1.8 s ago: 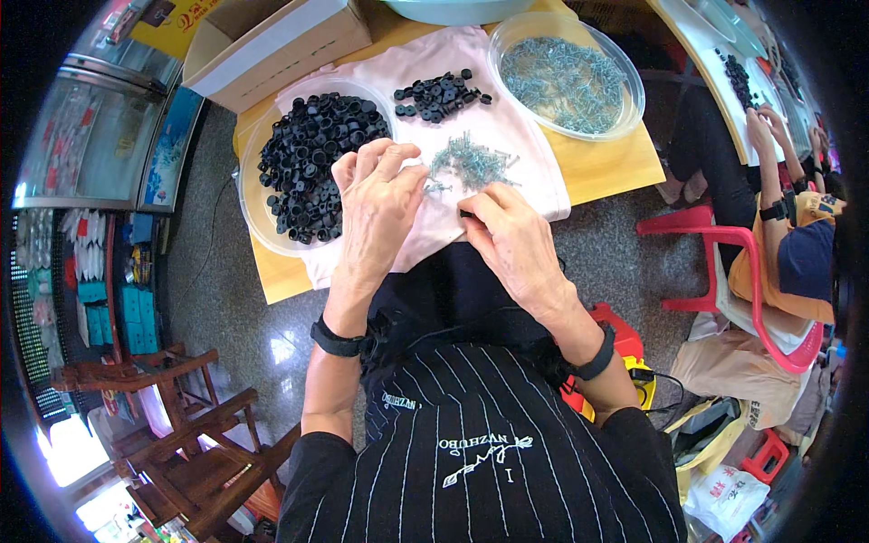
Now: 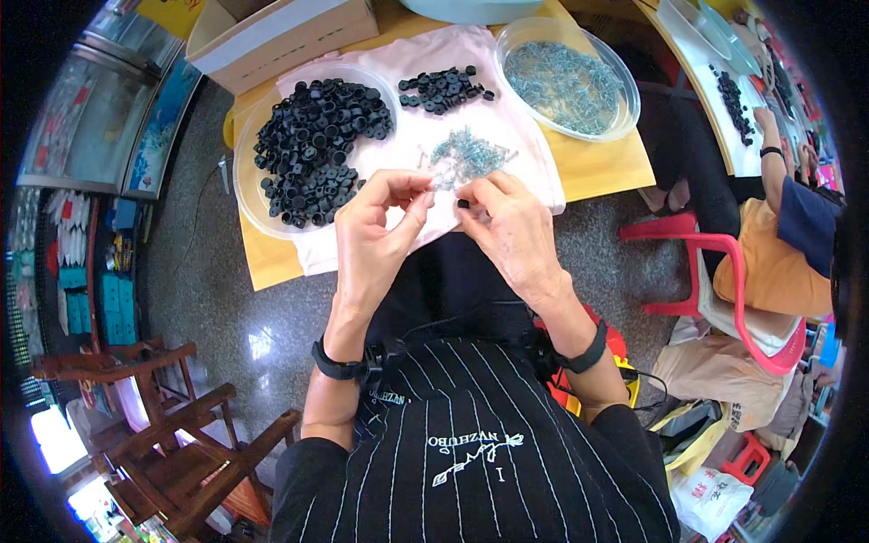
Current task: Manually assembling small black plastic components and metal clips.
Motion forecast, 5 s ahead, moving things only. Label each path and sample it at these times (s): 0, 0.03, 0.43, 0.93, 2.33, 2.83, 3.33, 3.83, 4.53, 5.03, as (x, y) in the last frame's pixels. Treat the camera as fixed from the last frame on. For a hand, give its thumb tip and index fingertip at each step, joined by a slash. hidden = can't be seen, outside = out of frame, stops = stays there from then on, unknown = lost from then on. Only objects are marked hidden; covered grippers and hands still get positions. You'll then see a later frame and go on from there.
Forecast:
small black plastic insert: (463, 204) (464, 204) (471, 199) (469, 206) (465, 207) (463, 209) (469, 220) (453, 228) (482, 204) (544, 195)
round black plastic cap: hidden hidden hidden hidden hidden (341, 162) (344, 175) (344, 174) (452, 212) (470, 220)
small metal spring clip: (433, 189) (434, 189) (444, 207) (454, 208) hidden hidden hidden hidden (473, 206) (535, 198)
left hand: (428, 198)/(424, 181) (428, 199)/(424, 183) (433, 221)/(431, 201) (446, 222)/(435, 192) (317, 163)/(303, 152) (342, 174)/(337, 157) (351, 184)/(345, 164) (348, 187)/(346, 156) (446, 232)/(443, 194) (456, 233)/(456, 208)
right hand: (466, 214)/(468, 199) (466, 215)/(468, 200) (486, 207)/(472, 191) (487, 211)/(468, 196) (475, 210)/(463, 198) (472, 214)/(462, 199) (478, 227)/(466, 210) (463, 236)/(451, 218) (502, 213)/(484, 189) (564, 203)/(540, 174)

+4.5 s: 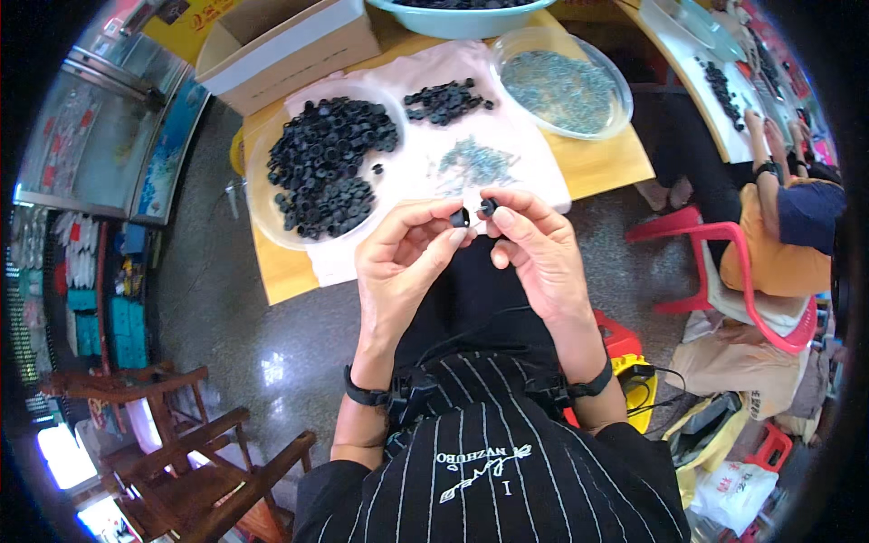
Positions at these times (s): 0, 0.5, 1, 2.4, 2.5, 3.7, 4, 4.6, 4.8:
small black plastic insert: (487, 208) (546, 193) (504, 215) (495, 216) (495, 216) (493, 229) (498, 233) (493, 217) (481, 209)
round black plastic cap: (460, 217) (478, 222) (475, 220) (487, 220) (487, 219) (487, 231) (493, 234) (486, 216) (476, 211)
small metal spring clip: (479, 210) (538, 197) (492, 217) hidden hidden hidden hidden hidden hidden
left hand: (456, 237)/(450, 201) (465, 236)/(463, 211) (460, 233)/(458, 211) (479, 237)/(475, 209) (480, 237)/(476, 210) (483, 249)/(477, 231) (489, 250)/(484, 232) (481, 233)/(468, 209) (476, 230)/(461, 201)
right hand: (507, 215)/(488, 193) (565, 198)/(540, 174) (517, 225)/(506, 197) (505, 225)/(499, 201) (505, 223)/(499, 200) (498, 248)/(496, 213) (503, 245)/(501, 217) (496, 236)/(495, 202) (501, 225)/(490, 195)

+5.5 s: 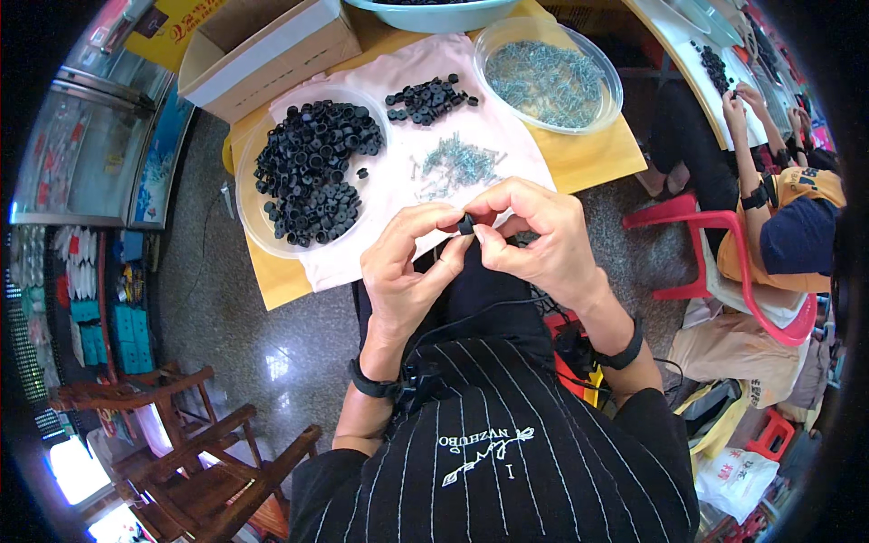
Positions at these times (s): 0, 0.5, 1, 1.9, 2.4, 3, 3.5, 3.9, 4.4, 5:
small black plastic insert: (470, 224) (470, 218) (475, 220) (460, 209) (462, 206) (477, 208) (489, 210) (489, 213) (481, 216) (479, 217)
round black plastic cap: (464, 225) (466, 219) (471, 221) (453, 209) (455, 208) (466, 204) (478, 212) stops
left hand: (464, 240)/(453, 210) (467, 237)/(451, 210) (461, 235)/(462, 214) (446, 229)/(435, 197) (449, 225)/(440, 196) (461, 221)/(453, 192) (468, 231)/(466, 202) (468, 231)/(468, 201) (465, 230)/(465, 205) (466, 226)/(469, 210)
right hand: (479, 229)/(473, 208) (474, 222)/(472, 204) (481, 222)/(478, 210) (475, 220)/(469, 196) (481, 216)/(471, 193) (488, 223)/(485, 193) (498, 223)/(498, 199) (498, 228)/(501, 205) (487, 235)/(489, 200) (483, 224)/(485, 205)

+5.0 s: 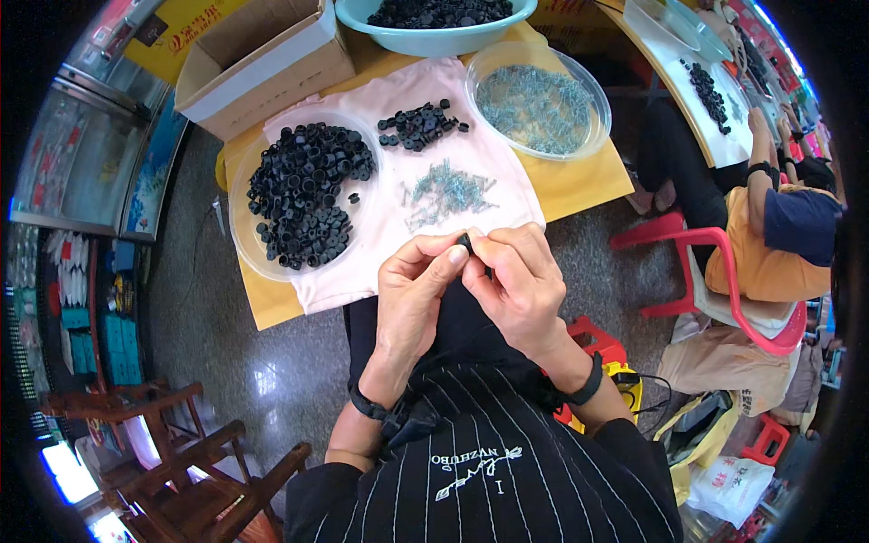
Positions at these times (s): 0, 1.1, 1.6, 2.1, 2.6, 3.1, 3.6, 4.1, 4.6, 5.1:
small black plastic insert: (467, 244) (470, 237) (467, 243) (461, 235) (467, 238) (482, 235) (465, 235) (467, 231) (466, 233) (485, 228)
round black plastic cap: (463, 244) (465, 236) (462, 244) (453, 238) (456, 240) (449, 238) (430, 238) (440, 239) (444, 242) (451, 248)
small metal spring clip: hidden hidden hidden hidden hidden (474, 239) (456, 238) (459, 235) (458, 237) (479, 232)
left hand: (454, 253)/(457, 237) (460, 253)/(458, 224) (460, 262)/(455, 233) (452, 258)/(445, 228) (452, 256)/(447, 226) (443, 255)/(438, 224) (418, 250)/(422, 222) (436, 255)/(425, 229) (443, 257)/(428, 229) (448, 266)/(435, 235)
right hand: (472, 251)/(473, 234) (486, 246)/(479, 225) (474, 253)/(477, 236) (476, 244)/(472, 232) (477, 247)/(469, 227) (497, 245)/(486, 224) (476, 249)/(470, 219) (480, 242)/(468, 217) (480, 243)/(468, 220) (504, 231)/(480, 212)

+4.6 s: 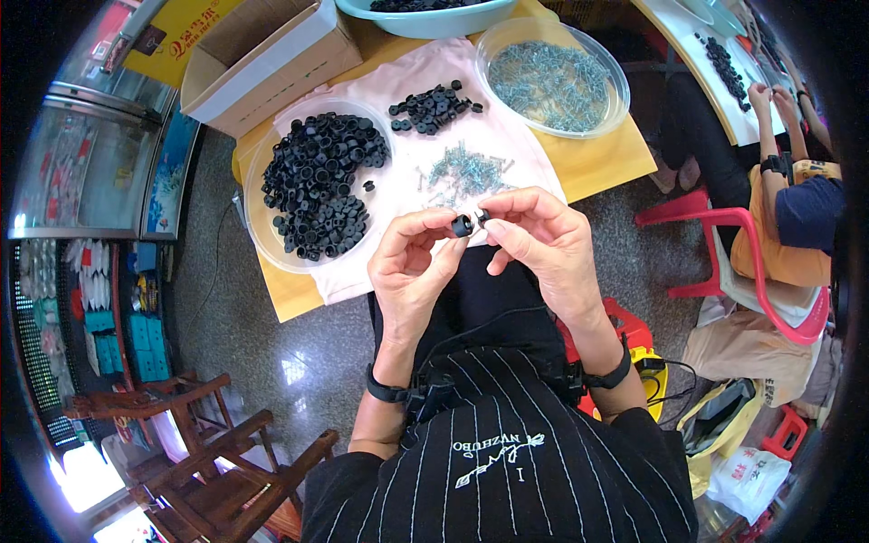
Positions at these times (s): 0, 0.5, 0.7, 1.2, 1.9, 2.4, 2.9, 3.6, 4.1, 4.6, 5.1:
small black plastic insert: (483, 217) (503, 211) (502, 213) (479, 232) (474, 231) (475, 230) (475, 231) (475, 235) (469, 224) (461, 224) (458, 229)
small metal spring clip: (475, 221) (496, 215) (494, 219) hidden hidden hidden hidden hidden hidden hidden hidden
left hand: (461, 242)/(444, 214) (467, 252)/(452, 220) (466, 254)/(454, 222) (456, 252)/(446, 221) (463, 249)/(451, 219) (461, 248)/(453, 218) (469, 251)/(458, 224) (468, 252)/(458, 240) (439, 239)/(454, 230) (438, 235)/(457, 236) (436, 233)/(466, 228)
right hand: (497, 227)/(485, 203) (522, 214)/(497, 195) (519, 219)/(498, 197) (490, 244)/(488, 216) (491, 248)/(486, 221) (494, 240)/(484, 219) (485, 248)/(482, 216) (482, 243)/(484, 232) (474, 239)/(476, 211) (469, 244)/(468, 216) (464, 247)/(466, 223)

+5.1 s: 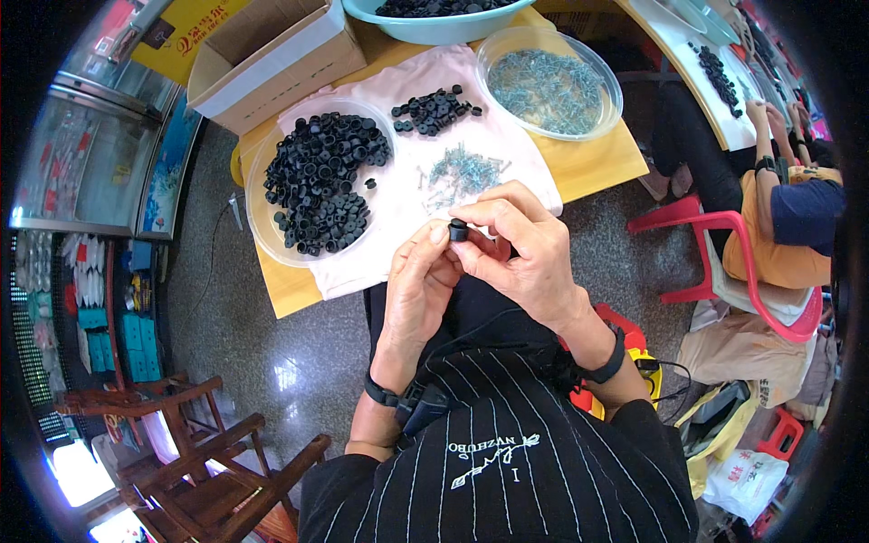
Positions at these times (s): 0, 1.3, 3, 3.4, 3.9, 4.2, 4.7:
left hand: (436, 228)/(465, 225) (374, 193)/(368, 184) (430, 211)/(432, 195) (435, 209)/(435, 193) (442, 210)/(439, 198) (443, 214)/(441, 205) (439, 220)/(438, 210)
right hand: (464, 242)/(466, 218) (454, 47)/(447, 23) (488, 223)/(489, 211) (491, 220)/(488, 207) (472, 211)/(475, 198) (459, 210)/(465, 207) (467, 208)/(468, 207)

